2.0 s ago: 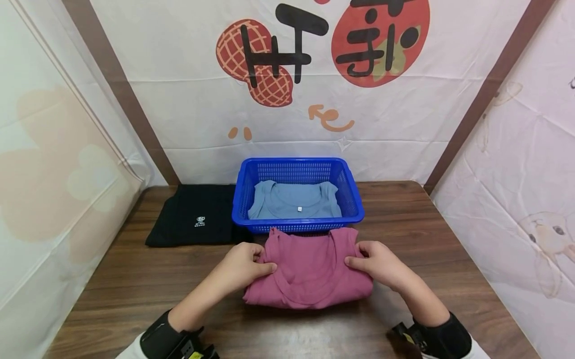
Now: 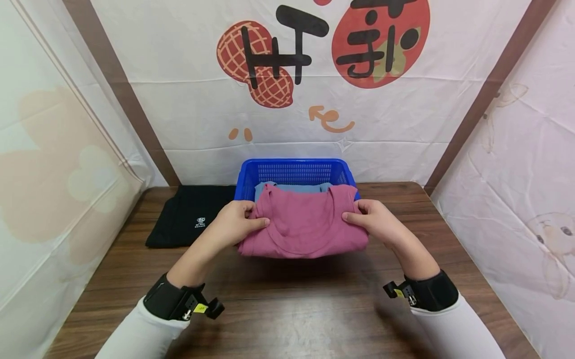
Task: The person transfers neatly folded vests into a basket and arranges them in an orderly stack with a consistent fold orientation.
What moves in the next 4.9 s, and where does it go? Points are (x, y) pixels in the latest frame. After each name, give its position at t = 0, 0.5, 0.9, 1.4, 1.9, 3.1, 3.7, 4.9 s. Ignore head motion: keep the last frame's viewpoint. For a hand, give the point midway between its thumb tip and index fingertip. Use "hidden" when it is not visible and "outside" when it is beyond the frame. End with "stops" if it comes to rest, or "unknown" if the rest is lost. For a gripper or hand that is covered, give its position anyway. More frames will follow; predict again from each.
folded pink vest: (304, 223) (302, 214) (301, 209) (300, 203) (298, 197) stops
left hand: (254, 222) (254, 212) (254, 207) (253, 201) (251, 198) (253, 192) (255, 193) (258, 195)
right hand: (333, 217) (330, 208) (329, 204) (327, 198) (325, 192) (321, 189) (321, 190) (316, 194)

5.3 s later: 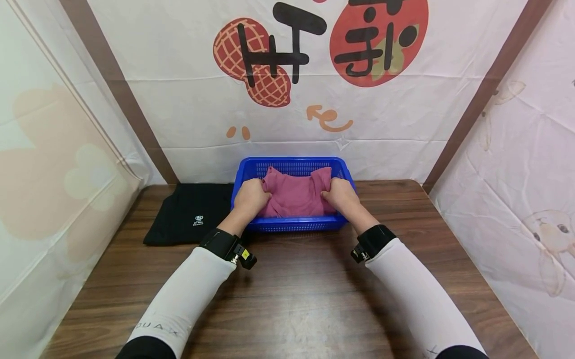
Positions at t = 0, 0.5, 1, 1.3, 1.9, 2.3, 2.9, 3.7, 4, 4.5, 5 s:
left hand: (256, 195) (257, 194) (256, 194) (257, 195) (255, 196) (254, 195) (251, 188) (247, 183) (248, 185) (256, 188) (262, 189)

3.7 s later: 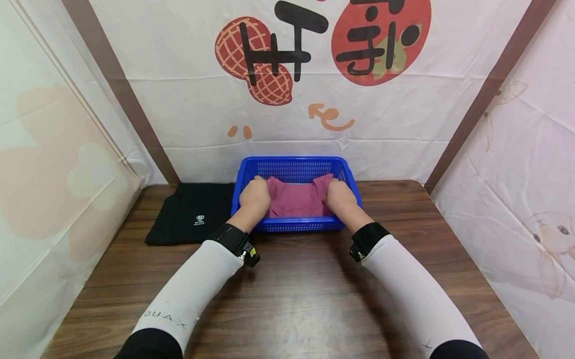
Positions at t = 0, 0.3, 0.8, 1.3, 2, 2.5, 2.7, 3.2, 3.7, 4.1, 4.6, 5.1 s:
left hand: (248, 182) (250, 184) (257, 187) (263, 187) (267, 192) (263, 198) (262, 201) (251, 206) (226, 202) (203, 206) (186, 218) (184, 228)
right hand: (317, 190) (317, 189) (317, 187) (315, 186) (312, 184) (307, 188) (302, 191) (282, 201) (252, 217) (229, 242) (220, 254) (219, 254)

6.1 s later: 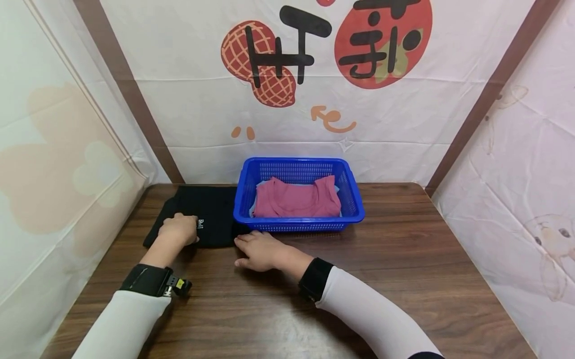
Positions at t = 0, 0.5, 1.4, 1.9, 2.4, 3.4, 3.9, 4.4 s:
folded black vest with white logo: (199, 216) (198, 221) (197, 227) (196, 231) (196, 236) (194, 245) (194, 251) (193, 257)
left hand: (184, 229) (184, 234) (182, 242) (180, 246) (179, 249) (177, 259) unknown
right hand: (223, 251) (222, 256) (223, 259) (222, 264) (222, 267) (222, 275) (223, 283) (224, 288)

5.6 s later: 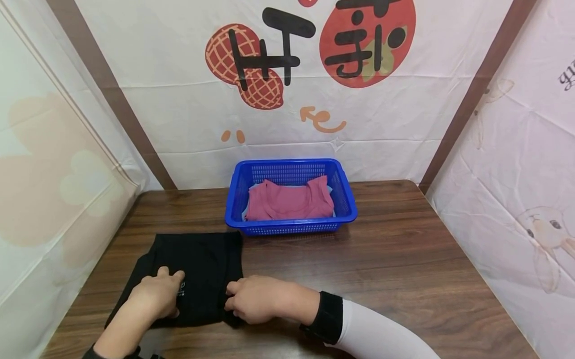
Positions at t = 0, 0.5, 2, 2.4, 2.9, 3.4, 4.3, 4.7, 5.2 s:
folded black vest with white logo: (182, 277) (186, 282) (205, 284) (209, 285) (214, 286) (220, 286) (232, 285) (237, 286) (245, 284)
left hand: (171, 295) (174, 300) (193, 304) (197, 305) (202, 303) (207, 303) (219, 304) (224, 305) (230, 308)
right hand: (219, 313) (222, 319) (242, 321) (245, 322) (250, 323) (255, 322) (268, 321) (274, 321) (282, 320)

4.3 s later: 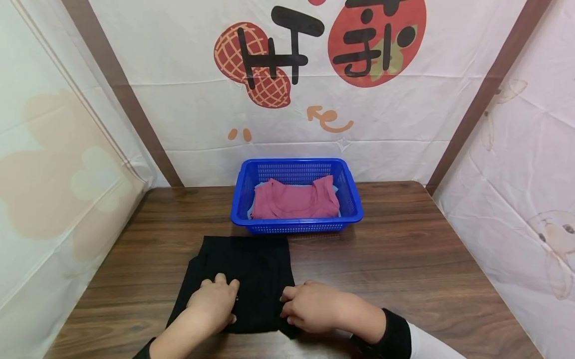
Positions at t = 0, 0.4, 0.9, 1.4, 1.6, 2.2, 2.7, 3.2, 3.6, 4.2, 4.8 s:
folded black vest with white logo: (237, 282) (242, 283) (250, 282) (259, 282) (263, 283) (275, 283) (282, 283) (291, 283) (296, 283) stops
left hand: (224, 301) (229, 303) (235, 305) (246, 305) (250, 304) (262, 304) (270, 304) (280, 303) (285, 302) (287, 301) (269, 281)
right hand: (273, 319) (278, 319) (287, 319) (296, 318) (301, 317) (313, 317) (322, 316) (331, 315) (336, 315) (336, 303) (327, 274)

